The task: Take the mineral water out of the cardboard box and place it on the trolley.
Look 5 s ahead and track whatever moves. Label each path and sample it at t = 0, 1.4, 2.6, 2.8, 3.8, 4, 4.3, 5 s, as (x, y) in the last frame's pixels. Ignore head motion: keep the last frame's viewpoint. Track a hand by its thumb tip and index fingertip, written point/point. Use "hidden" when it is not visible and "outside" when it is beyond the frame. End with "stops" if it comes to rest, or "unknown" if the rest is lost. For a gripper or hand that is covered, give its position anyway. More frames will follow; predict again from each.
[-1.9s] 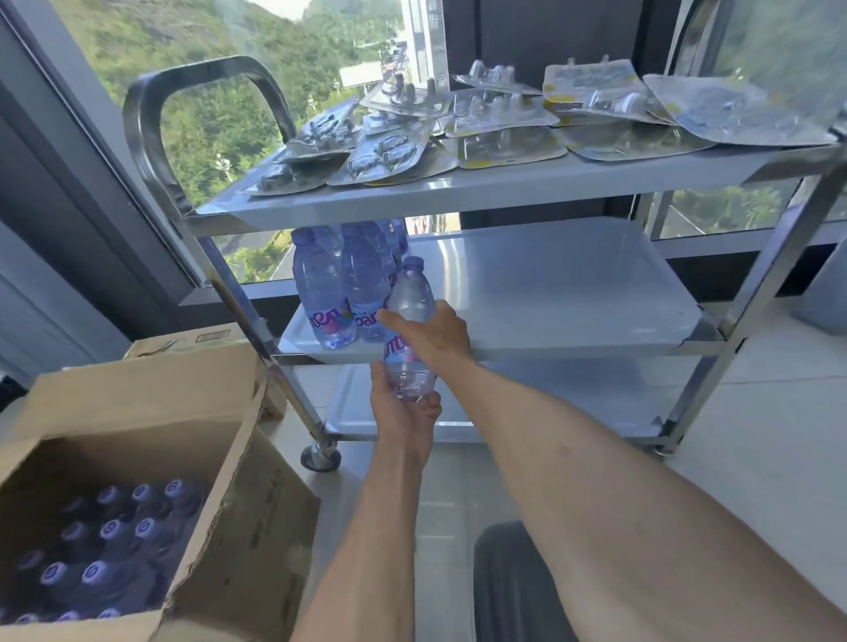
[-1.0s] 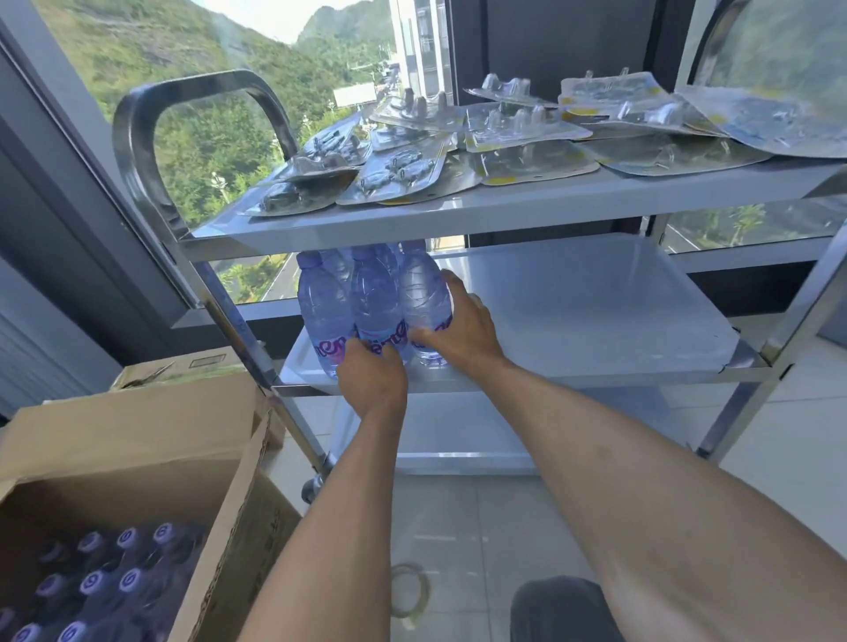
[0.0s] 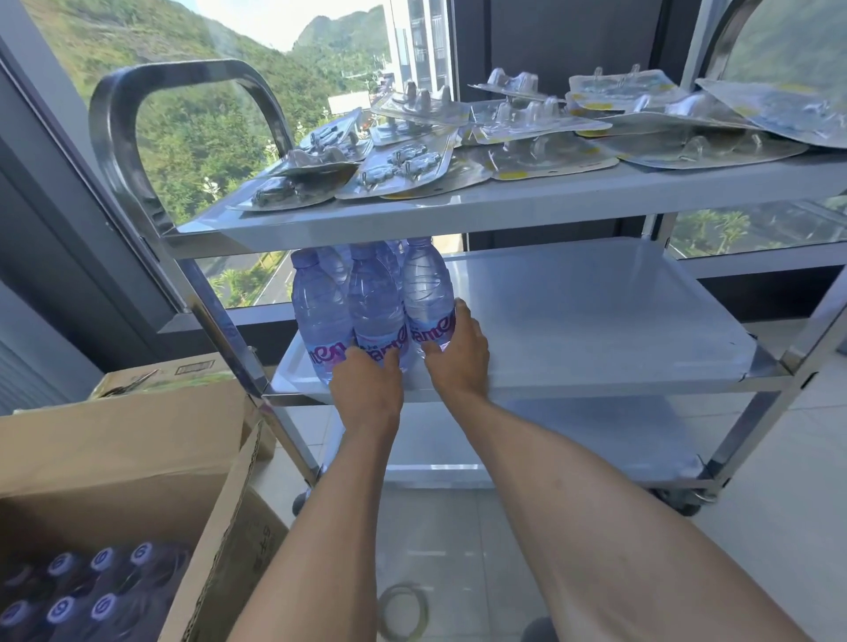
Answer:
clear water bottle with blue cap: (429, 299) (431, 253) (433, 267) stops
clear water bottle with blue cap: outside outside outside outside (90, 623) (68, 631) outside (311, 488)
left hand: (389, 344)/(367, 357) (392, 359)/(366, 369) (59, 606)/(41, 599) outside outside outside outside/(16, 636) (276, 484)/(338, 474)
right hand: (422, 337)/(453, 301) (430, 283)/(451, 268) (277, 398)/(261, 396) (137, 483)/(140, 475) (103, 603)/(111, 599) (87, 573)/(90, 573) (59, 480)/(48, 488) (288, 373)/(314, 364)

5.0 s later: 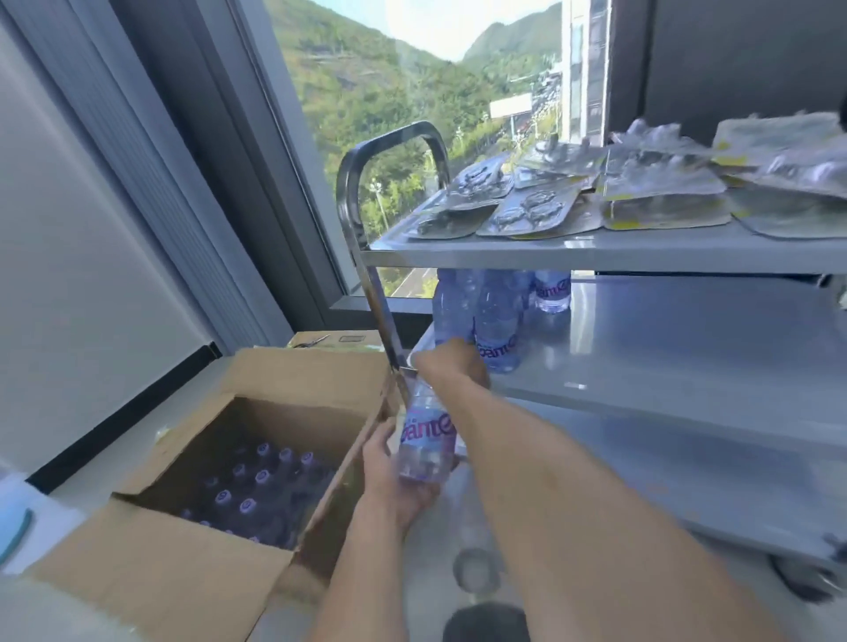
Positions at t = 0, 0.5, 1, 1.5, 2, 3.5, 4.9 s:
clear water bottle with blue cap: (427, 426) (563, 372) (553, 304) (552, 303) (539, 299) (545, 293) (545, 293)
left hand: (405, 423)/(444, 428) (527, 390)/(543, 402) (505, 322)/(477, 320) (501, 320)/(473, 314) (501, 320)/(472, 315) (287, 448)/(244, 440) (270, 524)/(263, 519)
right hand: (422, 353)/(440, 351) (544, 335)/(573, 348) (536, 301)/(570, 273) (548, 323)/(580, 287) (543, 329)/(562, 315) (367, 404)/(364, 411) (328, 512)/(329, 507)

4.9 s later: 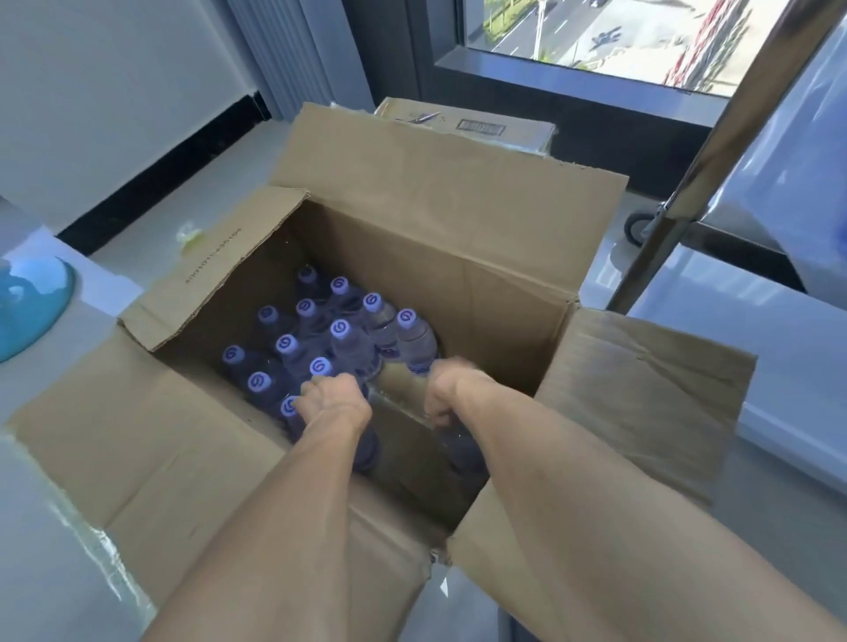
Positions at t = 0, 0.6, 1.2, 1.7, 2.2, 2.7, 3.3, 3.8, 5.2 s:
clear water bottle with blue cap: (459, 437) (302, 272) outside hidden hidden outside outside hidden hidden
left hand: (356, 405)/(343, 390) (262, 305)/(298, 313) outside/(787, 435) outside outside outside outside (502, 382)/(412, 280) (368, 332)/(353, 311)
right hand: (439, 411)/(440, 402) (323, 136)/(356, 164) outside unknown

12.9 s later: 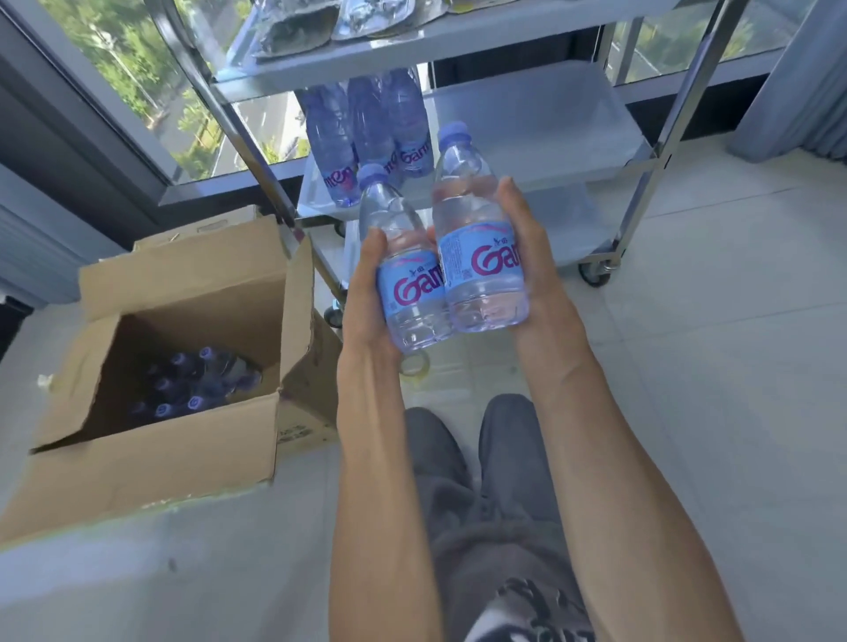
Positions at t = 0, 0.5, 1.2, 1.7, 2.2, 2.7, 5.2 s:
clear water bottle with blue cap: hidden (399, 231) (409, 129) (413, 133) (413, 133) (409, 137) (410, 150)
clear water bottle with blue cap: hidden (450, 226) (434, 80) (452, 93) (446, 94) (448, 98) hidden

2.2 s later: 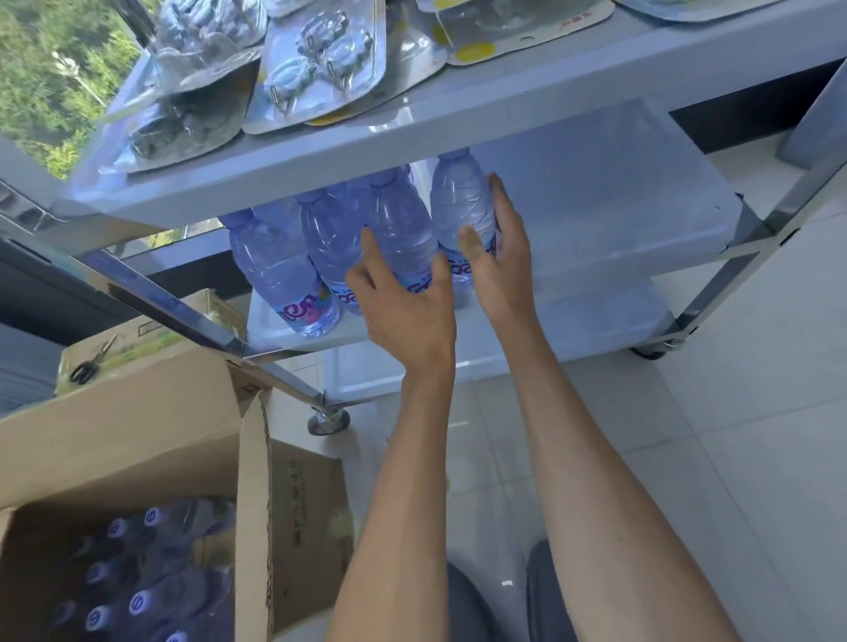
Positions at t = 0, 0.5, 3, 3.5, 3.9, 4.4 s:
clear water bottle with blue cap: (402, 236) (397, 237) (400, 255) stops
clear water bottle with blue cap: (462, 216) (464, 217) hidden (398, 228) (398, 228) hidden
left hand: (435, 249)/(364, 228) (409, 270)/(379, 268) (394, 299)/(393, 308) (318, 449)/(318, 439) outside/(28, 551) (185, 550)/(165, 559)
right hand: (460, 231)/(492, 185) (464, 254)/(498, 201) (467, 245)/(452, 240) (401, 486)/(377, 449) (168, 554)/(122, 532) (194, 536)/(199, 512)

